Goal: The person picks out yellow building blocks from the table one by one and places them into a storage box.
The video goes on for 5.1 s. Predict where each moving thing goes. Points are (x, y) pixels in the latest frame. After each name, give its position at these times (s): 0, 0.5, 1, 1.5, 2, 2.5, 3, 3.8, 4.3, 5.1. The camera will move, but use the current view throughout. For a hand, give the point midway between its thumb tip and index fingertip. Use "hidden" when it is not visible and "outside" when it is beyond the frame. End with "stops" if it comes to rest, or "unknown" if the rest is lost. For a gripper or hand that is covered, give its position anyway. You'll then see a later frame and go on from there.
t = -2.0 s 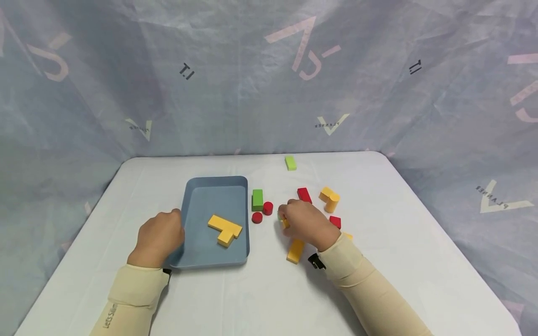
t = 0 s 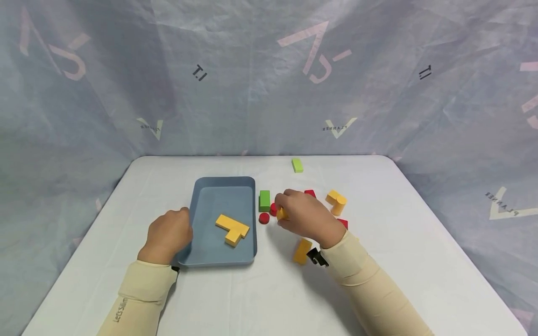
small yellow cube block: (282, 214) (277, 211) (270, 208) (261, 207) (255, 208) (245, 214) (243, 219) (237, 226) (235, 229) (234, 230)
right hand: (279, 219) (274, 217) (267, 214) (257, 214) (251, 213) (243, 220) (240, 225) (235, 234) stops

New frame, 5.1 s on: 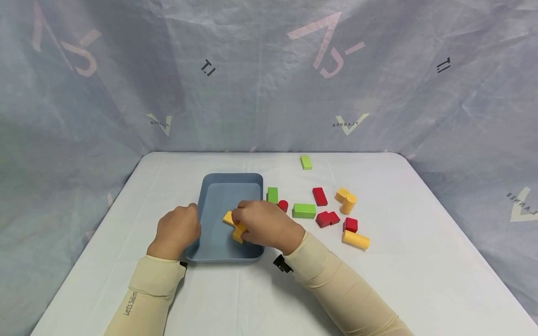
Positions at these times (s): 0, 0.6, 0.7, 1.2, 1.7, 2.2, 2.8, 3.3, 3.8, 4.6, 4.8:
right hand: (240, 232) (241, 230) (243, 228) (255, 217) (265, 206) (282, 195) (298, 187) (311, 184) (321, 187) (331, 187) (332, 188)

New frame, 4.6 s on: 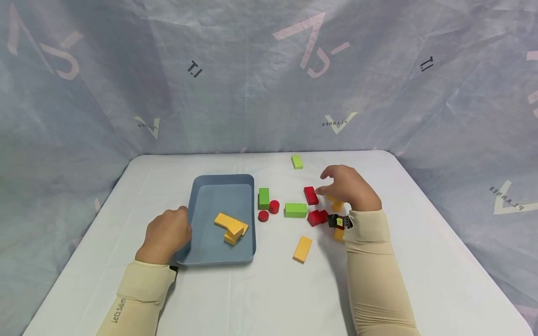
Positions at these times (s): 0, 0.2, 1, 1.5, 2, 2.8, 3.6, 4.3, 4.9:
small yellow cube block: hidden hidden hidden hidden hidden (330, 192) (329, 190) (325, 179) (310, 174)
right hand: (321, 186) (322, 187) (326, 188) (331, 188) (331, 190) (331, 192) (331, 188) (325, 178) (308, 174)

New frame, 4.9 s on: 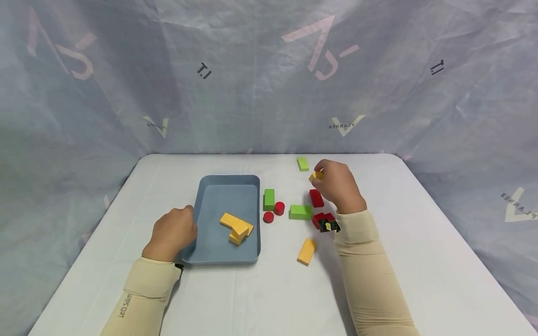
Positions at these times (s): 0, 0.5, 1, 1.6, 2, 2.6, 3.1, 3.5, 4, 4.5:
small yellow cube block: (316, 176) (300, 176) (286, 180) (270, 185) (260, 189) (251, 195) (246, 199) (243, 203) (243, 205) (242, 207)
right hand: (314, 176) (297, 177) (283, 181) (266, 186) (255, 192) (248, 197) (244, 202) (242, 205) (241, 208) (241, 209)

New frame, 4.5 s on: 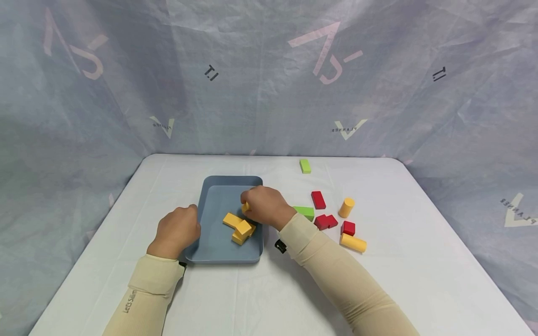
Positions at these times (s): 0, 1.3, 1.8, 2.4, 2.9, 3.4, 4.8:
right hand: (244, 210) (245, 214) (238, 222) (243, 215) (246, 212) (252, 212) (275, 214)

